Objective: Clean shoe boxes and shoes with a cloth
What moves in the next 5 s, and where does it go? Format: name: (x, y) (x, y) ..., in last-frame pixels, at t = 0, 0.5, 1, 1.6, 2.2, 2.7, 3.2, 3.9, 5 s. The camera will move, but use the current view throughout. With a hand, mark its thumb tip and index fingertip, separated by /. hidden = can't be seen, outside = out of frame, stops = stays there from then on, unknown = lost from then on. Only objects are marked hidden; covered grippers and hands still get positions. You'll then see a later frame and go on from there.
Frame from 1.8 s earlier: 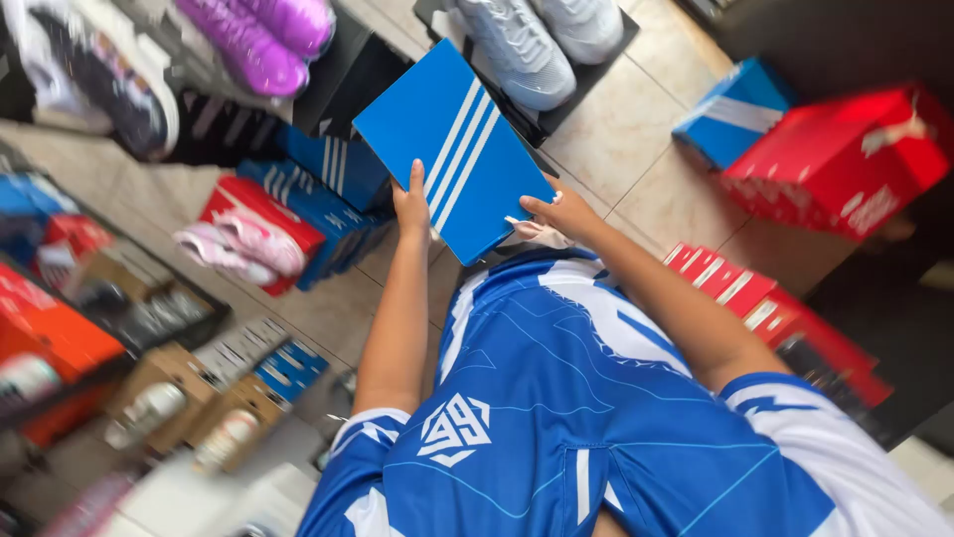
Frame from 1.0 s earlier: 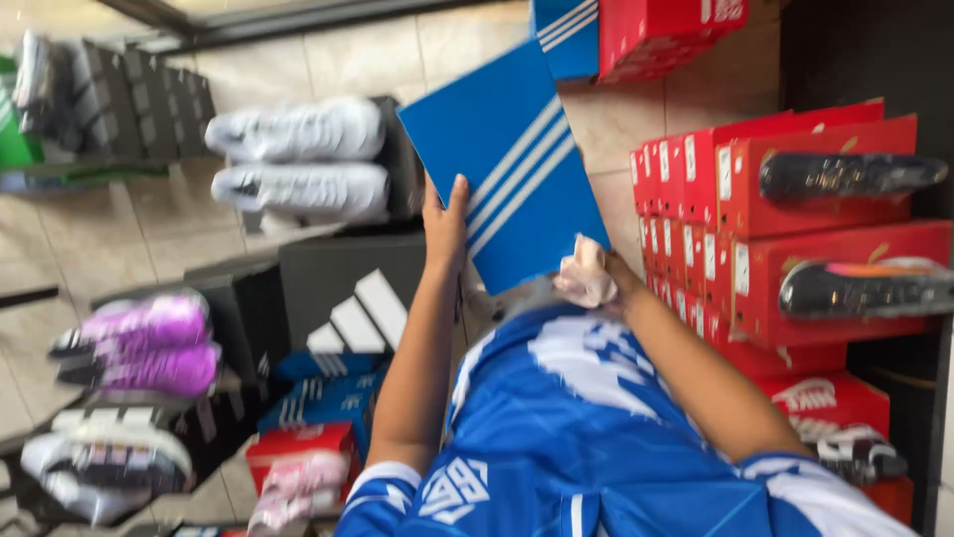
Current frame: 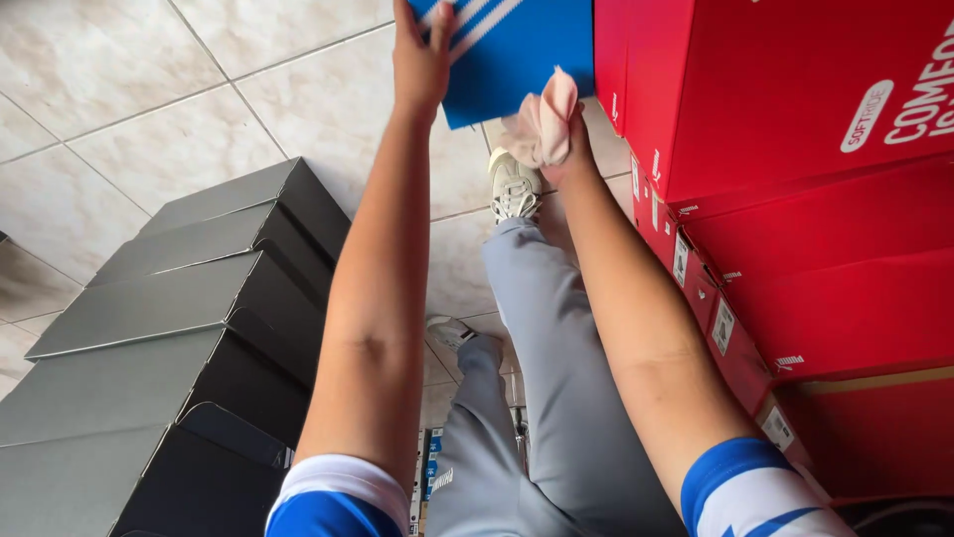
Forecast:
pale pink cleaning cloth: (546, 122) (519, 169) (475, 292) outside outside (308, 489) (322, 469) (349, 470) outside
blue Adidas shoe box: (510, 37) (253, 136) stops
left hand: (445, 16)/outside (465, 153)/(463, 133) (417, 382)/(391, 337) outside outside (330, 457)/(310, 470) (321, 497)/(290, 511) (319, 507)/(325, 483) outside
right hand: (559, 96)/(543, 88) (538, 147)/(522, 136) (475, 322)/(493, 278) outside outside (289, 484)/(300, 486) (296, 468)/(304, 456) (313, 462)/(321, 447) outside

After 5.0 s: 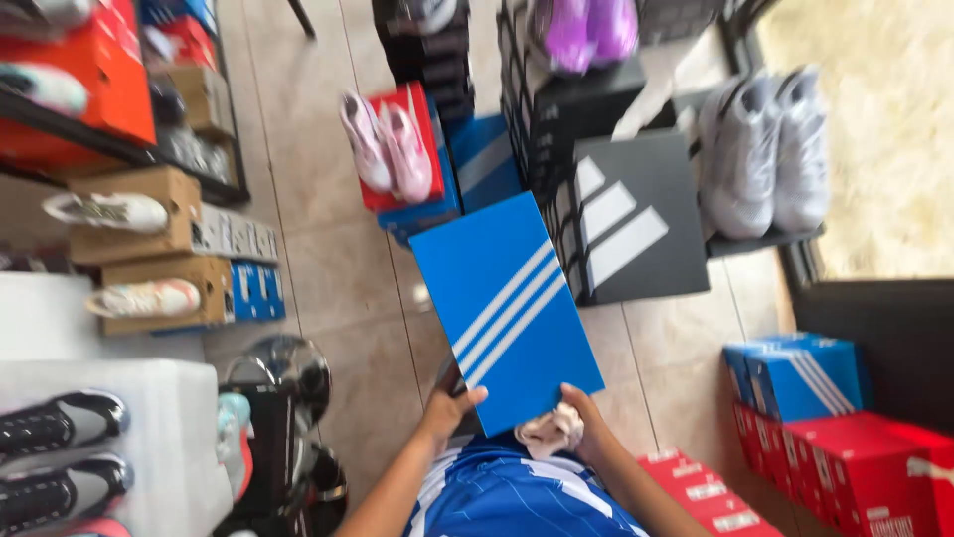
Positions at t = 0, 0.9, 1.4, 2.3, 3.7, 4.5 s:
pale pink cleaning cloth: (550, 431) (620, 367) (704, 293) (608, 253) (543, 133) (632, 204)
blue Adidas shoe box: (507, 313) (619, 251) (579, 207) (608, 203) (608, 219) (599, 215)
left hand: (486, 392)/(471, 353) (572, 169)/(550, 141) (566, 153)/(540, 138) (564, 161)/(547, 137) (561, 165)/(547, 148) (558, 167)/(546, 145)
right hand: (566, 385)/(551, 379) (656, 325)/(632, 331) (697, 245)/(673, 246) (584, 224)/(577, 189) (561, 98)/(569, 104) (632, 176)/(610, 144)

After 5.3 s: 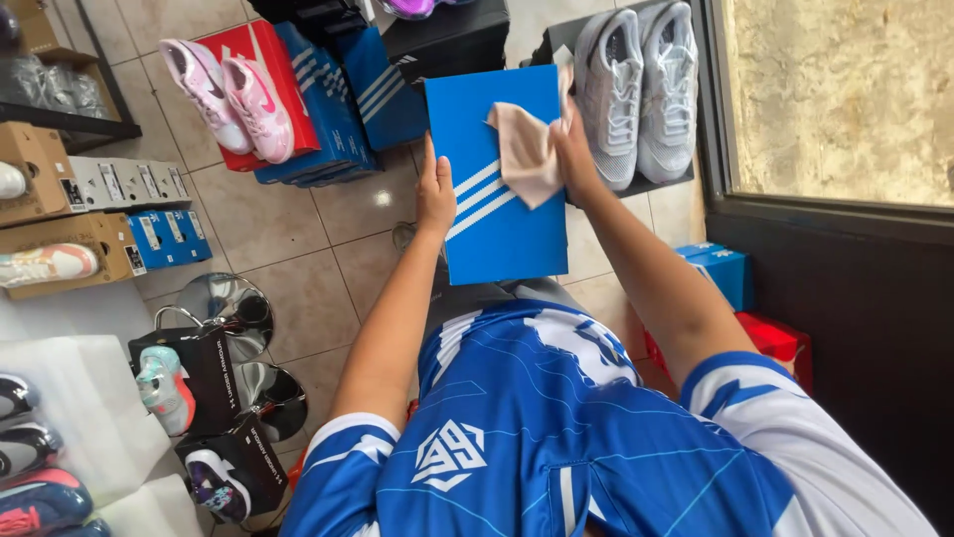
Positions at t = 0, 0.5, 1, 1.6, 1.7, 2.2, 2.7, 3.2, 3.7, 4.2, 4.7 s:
pale pink cleaning cloth: (528, 149) (571, 290) (404, 143) (395, 198) (405, 249) (415, 250) (371, 73) (526, 53) (502, 170) (501, 90) (547, 181)
blue Adidas shoe box: (496, 176) (488, 169) (496, 163) (472, 161) (471, 170) (475, 175) (466, 181) (464, 195) (467, 175) (477, 163) (467, 163)
left hand: (446, 159)/(431, 134) (437, 156)/(419, 131) (424, 163)/(409, 134) (403, 216)/(411, 197) (412, 253)/(417, 238) (415, 244)/(434, 263) (380, 75)/(387, 91) (534, 43)/(526, 50) (435, 187)/(427, 158) (429, 176)/(404, 145) (418, 181)/(394, 147)
right hand: (550, 133)/(561, 98) (563, 275)/(576, 264) (499, 206)/(543, 176) (472, 207)/(533, 161) (474, 210)/(532, 161) (480, 214)/(531, 160) (472, 217)/(523, 161) (472, 227)/(522, 175) (467, 234)/(458, 191) (490, 97)/(497, 47) (552, 176)/(545, 183)

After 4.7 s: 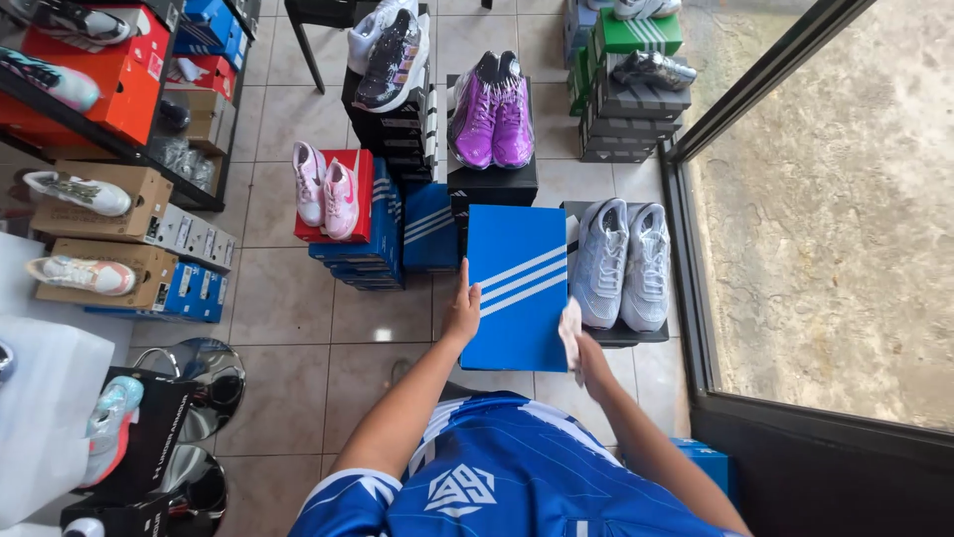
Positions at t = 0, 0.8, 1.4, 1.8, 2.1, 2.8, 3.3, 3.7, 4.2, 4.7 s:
pale pink cleaning cloth: (571, 334) (469, 235) (437, 229) (601, 376) (561, 424) (525, 405) (497, 475) outside outside outside
blue Adidas shoe box: (516, 288) (520, 308) (523, 313) (557, 297) (533, 299) (531, 308) (582, 383) (573, 506) (613, 525) (604, 529)
left hand: (475, 289)/(466, 261) (400, 240)/(416, 236) (406, 251)/(423, 251) (463, 233)/(488, 221) (505, 259)/(482, 228) (527, 267)/(499, 251) (598, 361)/(606, 317) outside/(641, 485) outside/(652, 522) (659, 534)/(662, 516)
right hand: (576, 331)/(569, 336) (475, 252)/(484, 218) (432, 266)/(426, 233) (608, 376)/(601, 364) (568, 386)/(575, 369) (550, 369)/(560, 368) (542, 478)/(545, 469) outside outside outside

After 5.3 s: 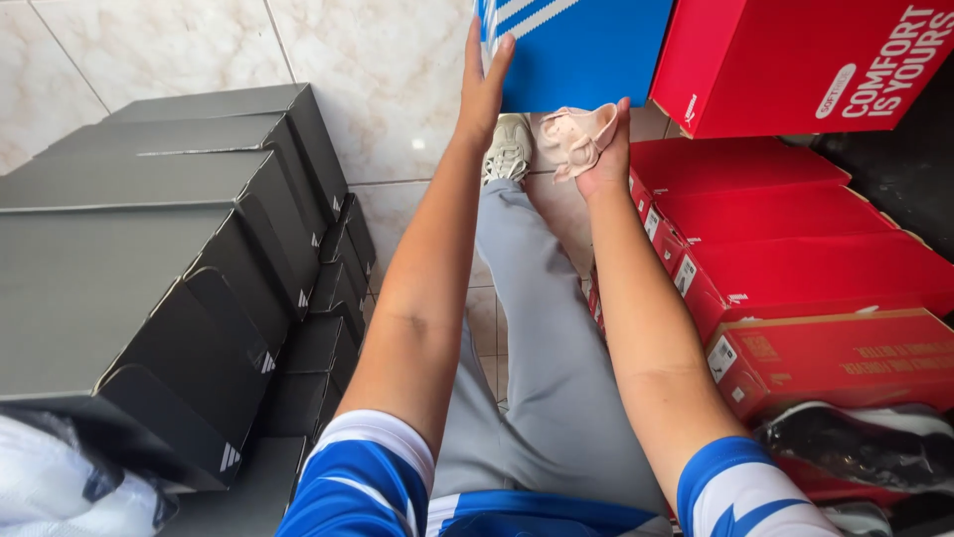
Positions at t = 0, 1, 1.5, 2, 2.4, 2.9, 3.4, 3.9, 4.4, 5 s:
pale pink cleaning cloth: (575, 139) outside outside outside (171, 529) (201, 522) (232, 535) outside outside outside
blue Adidas shoe box: (574, 45) (2, 173) stops
left hand: (506, 50)/(481, 21) outside outside outside (181, 518)/(176, 520) outside outside outside outside outside
right hand: (630, 109)/(593, 103) outside outside outside/(191, 529) (139, 526)/(150, 519) (169, 515)/(180, 506) (195, 522)/(215, 512) outside outside outside

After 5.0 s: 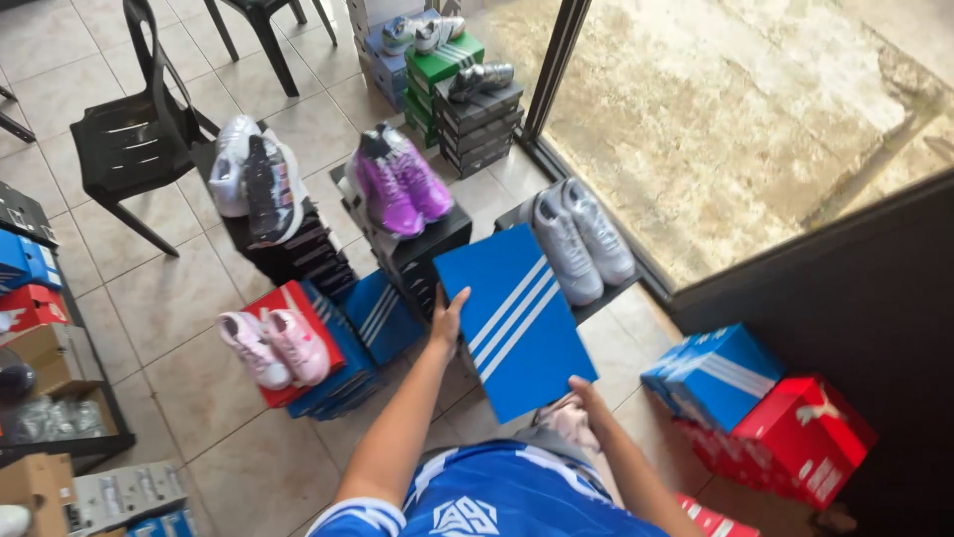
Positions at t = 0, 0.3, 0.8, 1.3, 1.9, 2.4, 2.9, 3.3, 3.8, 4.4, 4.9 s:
pale pink cleaning cloth: (572, 428) (607, 384) (504, 348) (468, 259) (436, 241) (471, 242) (477, 258) (504, 234) (497, 211) (582, 368) (514, 434)
blue Adidas shoe box: (514, 321) (499, 319) (499, 301) (508, 310) (503, 313) (502, 321) (500, 320) (496, 315) (492, 311) (507, 308) (517, 309)
left hand: (475, 283)/(441, 279) (461, 280)/(431, 276) (455, 284)/(430, 272) (447, 284)/(426, 269) (445, 279)/(422, 266) (444, 284)/(429, 263) (441, 280)/(430, 260) (440, 281)/(428, 261) (441, 278)/(430, 259) (456, 278)/(443, 261) (459, 283)/(444, 265)
right hand: (575, 366)/(557, 390) (580, 367)/(584, 381) (518, 366)/(508, 360) (478, 283)/(465, 267) (454, 234)/(458, 239) (476, 273)/(464, 266) (470, 288)/(454, 260) (487, 273)/(470, 253) (491, 244)/(491, 221) (586, 329)/(585, 332) (523, 405)/(519, 410)

